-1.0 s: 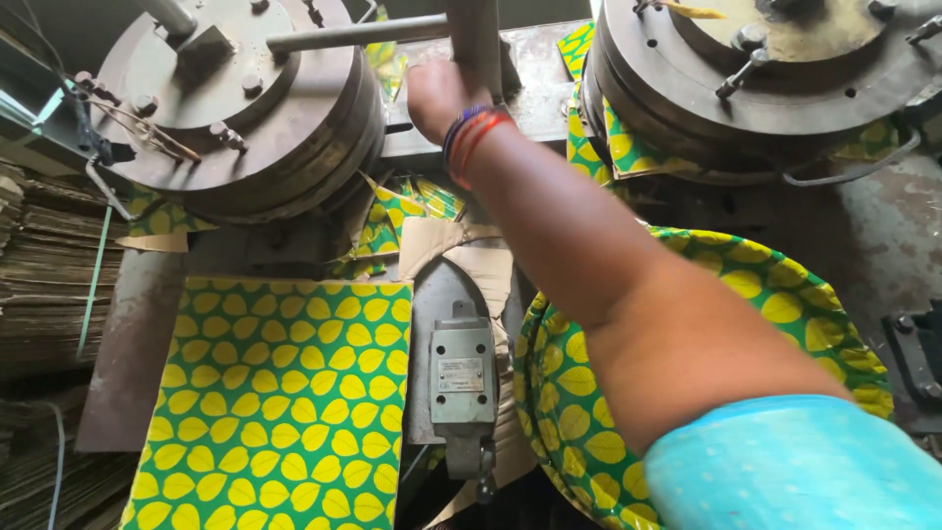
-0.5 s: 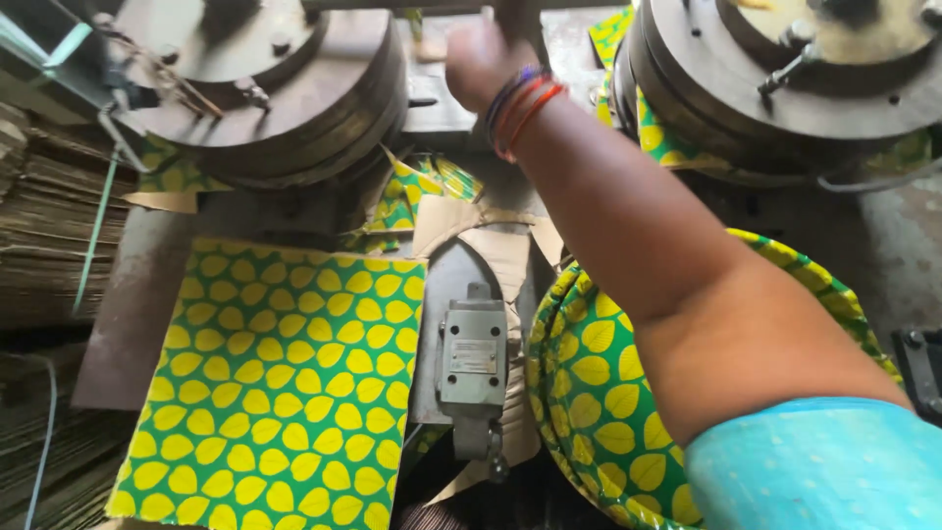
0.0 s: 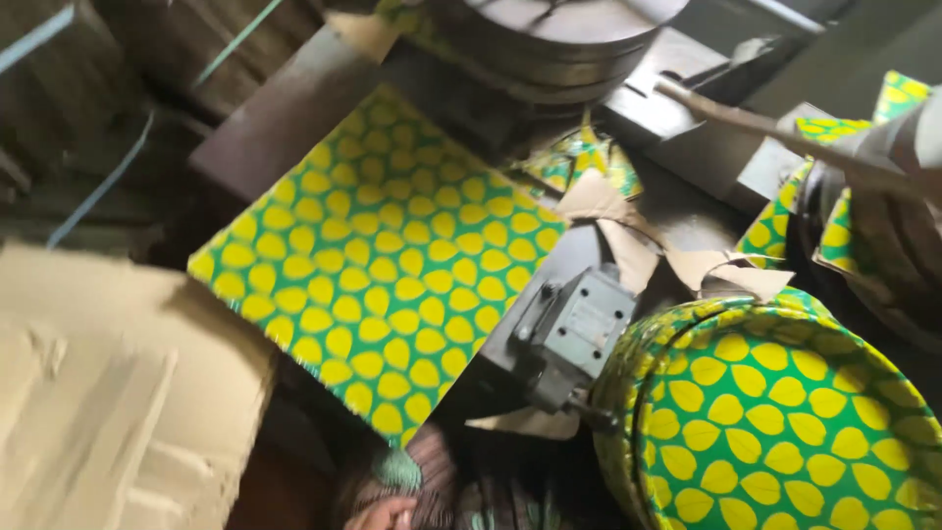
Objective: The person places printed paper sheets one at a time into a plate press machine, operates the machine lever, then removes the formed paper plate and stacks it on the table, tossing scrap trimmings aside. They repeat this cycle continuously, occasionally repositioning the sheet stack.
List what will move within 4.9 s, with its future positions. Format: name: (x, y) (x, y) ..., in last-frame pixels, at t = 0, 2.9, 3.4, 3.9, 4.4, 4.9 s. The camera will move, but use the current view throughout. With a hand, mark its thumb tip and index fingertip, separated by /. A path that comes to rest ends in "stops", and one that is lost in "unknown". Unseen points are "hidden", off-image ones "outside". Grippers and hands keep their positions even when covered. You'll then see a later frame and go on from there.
thin wooden stick: (795, 140) hidden outside (853, 467) (848, 478) (848, 478)
green and yellow leaf-print paper plate: (787, 434) (787, 434) (787, 434) (787, 434) (787, 434) (748, 428)

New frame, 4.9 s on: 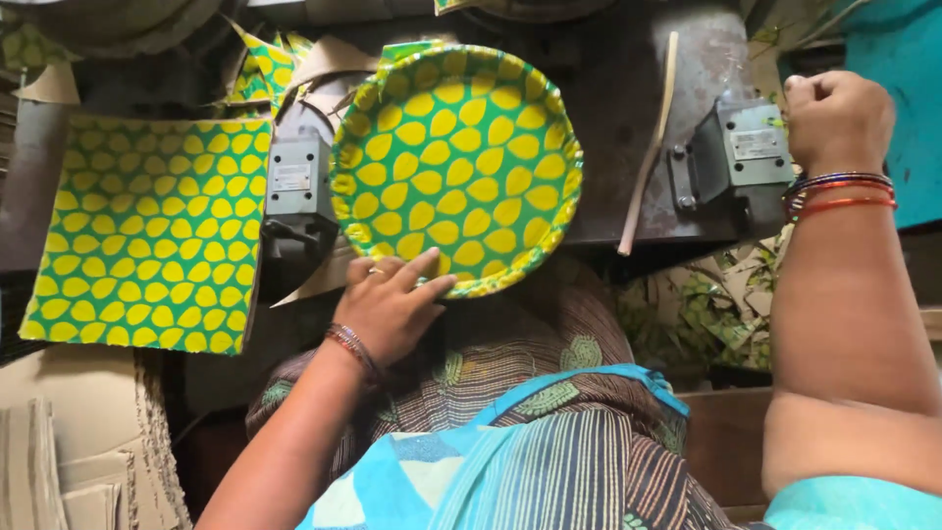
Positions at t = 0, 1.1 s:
left hand: (437, 312)/(452, 284) (255, 35)/(262, 38)

